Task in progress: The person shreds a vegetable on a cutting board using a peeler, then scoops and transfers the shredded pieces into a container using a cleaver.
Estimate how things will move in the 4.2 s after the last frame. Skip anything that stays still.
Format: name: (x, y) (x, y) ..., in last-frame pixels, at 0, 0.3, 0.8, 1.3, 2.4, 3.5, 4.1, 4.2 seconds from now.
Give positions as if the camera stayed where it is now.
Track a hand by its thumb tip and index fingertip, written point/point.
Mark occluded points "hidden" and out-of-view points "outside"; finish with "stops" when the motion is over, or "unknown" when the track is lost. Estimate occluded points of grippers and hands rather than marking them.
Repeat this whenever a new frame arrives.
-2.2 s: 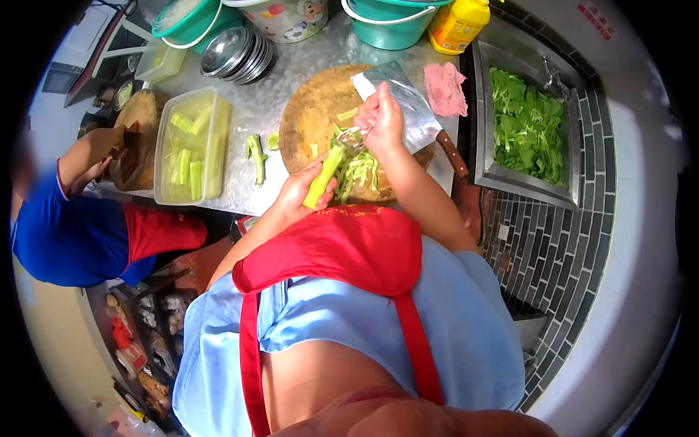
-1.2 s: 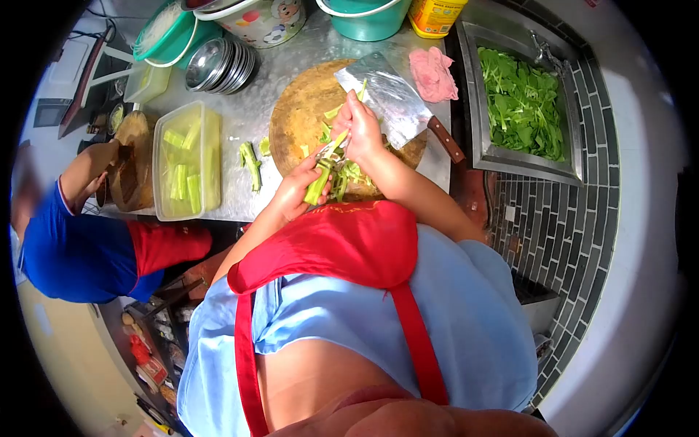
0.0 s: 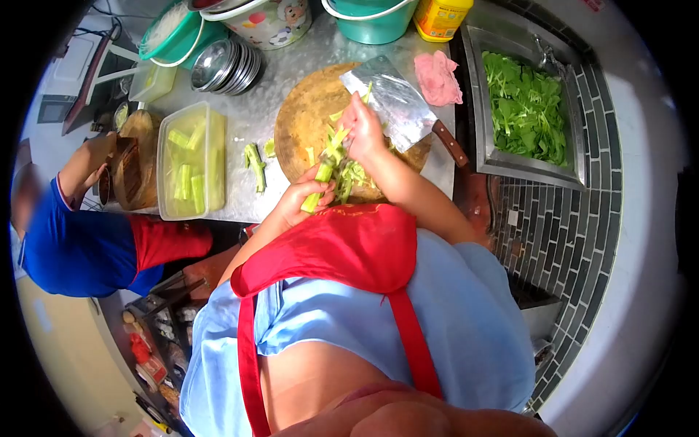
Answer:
metal vegetable peeler: (337, 149) (345, 142) stops
right hand: (361, 93)/(359, 117) (370, 93)/(367, 116) (376, 88)/(374, 113) (372, 93)/(370, 118) (383, 91)/(379, 114) (379, 86)/(377, 110) (387, 88)/(383, 111) (380, 90)/(377, 114)

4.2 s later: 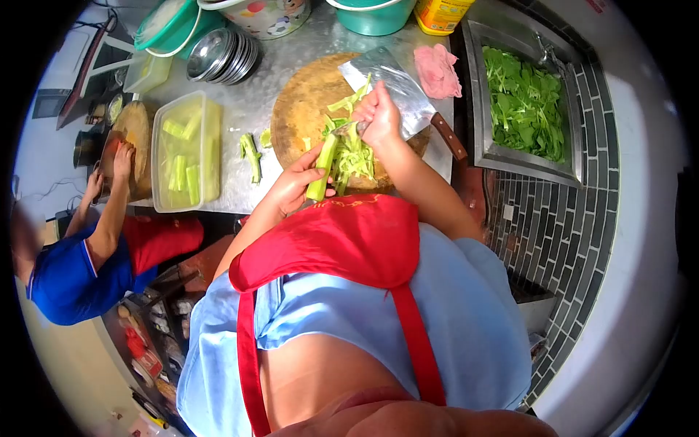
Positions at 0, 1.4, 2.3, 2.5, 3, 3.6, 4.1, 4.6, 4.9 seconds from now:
metal vegetable peeler: (345, 129) (336, 137) (340, 138) (342, 136) (361, 115) (365, 128) (373, 120) (344, 131) (352, 127)
short peeled green vegetable stalk: (322, 168) (321, 172) (320, 171) (320, 172) (268, 156) (180, 164) (179, 173) stops
long tapered green vegetable stalk: (253, 156) (253, 156) (253, 156) (253, 156) (253, 156) (253, 156) (246, 157) (304, 147) (310, 145)
left hand: (325, 174)/(328, 147) (328, 188)/(329, 147) (330, 178)/(330, 146) (330, 183)/(329, 149) (266, 164)/(261, 139) (193, 164)/(179, 151) (248, 165)/(239, 160) (291, 145)/(308, 151) (298, 141)/(315, 141)
right hand: (380, 81)/(376, 105) (363, 85)/(361, 109) (372, 84)/(369, 110) (371, 82)/(369, 106) (365, 99)/(365, 112) (357, 124)/(351, 130) (366, 113)/(356, 121) (388, 81)/(376, 111) (340, 99)/(347, 106)

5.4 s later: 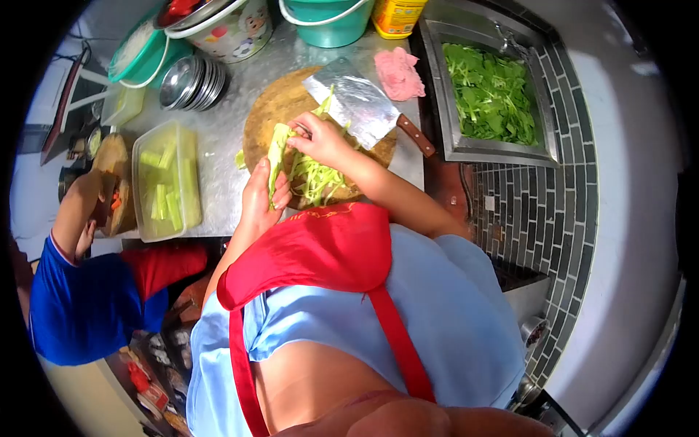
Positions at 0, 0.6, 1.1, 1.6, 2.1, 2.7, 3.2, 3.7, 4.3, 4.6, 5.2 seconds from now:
metal vegetable peeler: (303, 134) (300, 140) (303, 142) (307, 145) (311, 147) (306, 145) (291, 177) (296, 165) (307, 144) (296, 165) (295, 170)
long tapered green vegetable stalk: (275, 160) (272, 164) (281, 159) (272, 166) (262, 172) (284, 172) (286, 191) (285, 183) (282, 177) (286, 190) (287, 190)
left hand: (265, 159)/(276, 165) (258, 166)/(272, 168) (272, 166)/(281, 159) (262, 171)/(267, 164) (260, 176)/(267, 163) (276, 169)/(288, 164) (280, 171)/(290, 158) (281, 170)/(291, 159) (276, 170)/(289, 162) (282, 173)/(295, 165) (282, 173)/(294, 164)
right hand: (289, 141)/(294, 128) (292, 156)/(288, 130) (299, 146)/(290, 118) (305, 150)/(294, 139) (304, 140)/(292, 136) (324, 99)/(310, 101) (307, 113)/(310, 141) (319, 101)/(318, 128) (334, 91)/(331, 118) (314, 101)/(314, 127) (314, 106)/(314, 133)

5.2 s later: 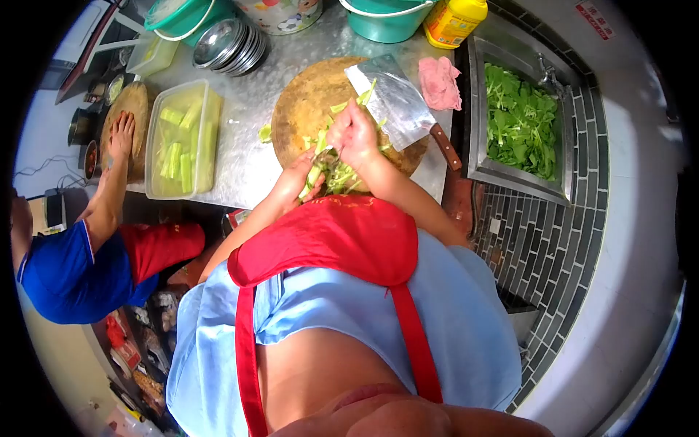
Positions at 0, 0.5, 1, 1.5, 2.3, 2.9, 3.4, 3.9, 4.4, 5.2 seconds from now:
metal vegetable peeler: (327, 156) (331, 143) (349, 125) (351, 126) (346, 127) (321, 161) (348, 127) (331, 141) (322, 153) (323, 149)
long tapered green vegetable stalk: (313, 175) (312, 163) (317, 164) (326, 168) (316, 161) (311, 177) (315, 162) (313, 166) (314, 174) (313, 173)
left hand: (311, 156)/(324, 150) (305, 150)/(319, 156) (308, 157)/(324, 155) (315, 160)/(328, 156) (306, 152)/(318, 165) (307, 150)/(319, 161) (305, 153)/(318, 163) (304, 154)/(320, 160) stops
right hand: (359, 96)/(353, 123) (369, 92)/(361, 118) (386, 80)/(377, 103) (387, 81)/(378, 104) (385, 80)/(376, 102) (355, 97)/(347, 123) (399, 81)/(386, 104) (366, 88)/(358, 112) (357, 93)/(351, 118) (363, 91)/(354, 116)

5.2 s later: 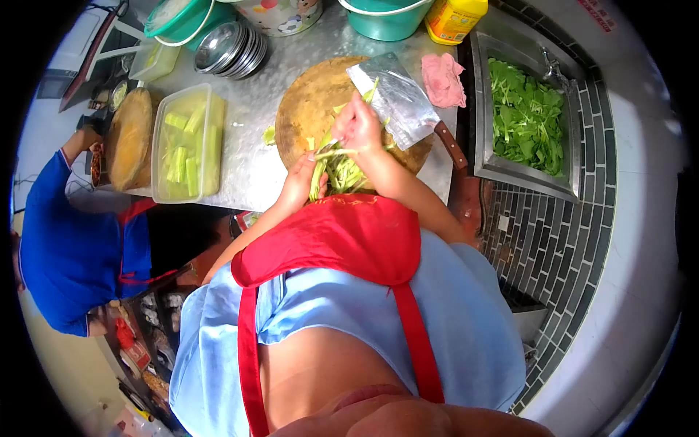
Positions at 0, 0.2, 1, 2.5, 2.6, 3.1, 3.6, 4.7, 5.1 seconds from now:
metal vegetable peeler: (325, 151) (344, 131) (334, 142) (355, 125) (338, 137) (360, 131) (357, 145) hidden hidden
long tapered green vegetable stalk: (317, 175) (318, 165) (317, 166) (314, 163) (314, 163) (312, 160) (322, 157) (333, 127) (330, 128)
left hand: (311, 153)/(325, 156) (311, 155)/(325, 158) (310, 153)/(323, 154) (304, 159)/(317, 158) (305, 159)/(318, 159) (298, 155)/(320, 152) (319, 162)/(326, 145) (316, 138)/(319, 133) (318, 145)/(321, 138)
right hand: (364, 91)/(356, 117) (383, 83)/(373, 106) (368, 88)/(361, 113) (395, 80)/(385, 104) (378, 86)/(369, 112) (394, 83)/(385, 104) (347, 101)/(351, 119) (322, 140)/(342, 136) (320, 143)/(340, 138)

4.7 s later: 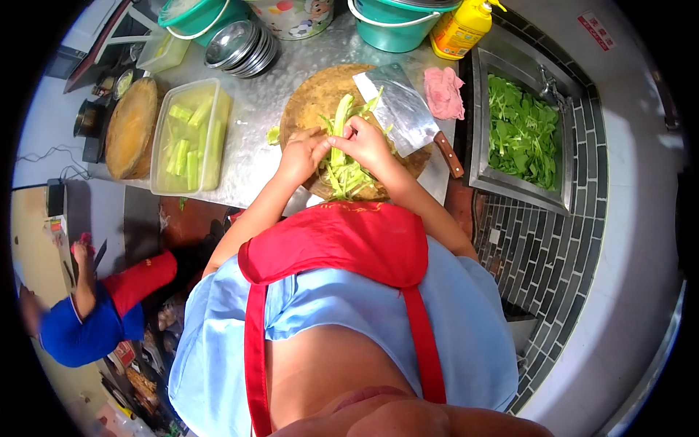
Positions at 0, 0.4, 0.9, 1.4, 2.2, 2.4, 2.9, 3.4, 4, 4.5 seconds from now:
metal vegetable peeler: hidden hidden hidden (350, 142) (330, 156) (355, 130) (366, 125) (352, 131) (367, 127) (363, 130)
long tapered green vegetable stalk: (340, 129) (337, 131) (328, 128) (323, 129) (328, 145) (332, 153) (334, 161) (328, 164) stops
left hand: (322, 139)/(325, 134) (323, 147)/(326, 139) (316, 129)/(332, 132) (315, 129)/(332, 133) (320, 138)/(333, 138) (324, 148)/(339, 149) (318, 158)/(334, 154) (315, 161)/(331, 157) (316, 166)/(328, 159) (318, 173)/(326, 160)
right hand: (329, 140)/(348, 138) (327, 143)/(346, 140) (327, 134)/(337, 138) (391, 91)/(381, 116) (368, 87)/(363, 116) (394, 77)/(386, 103) (404, 79)/(399, 105) (387, 85)/(384, 111) (397, 81)/(394, 105) (396, 83)/(391, 106)

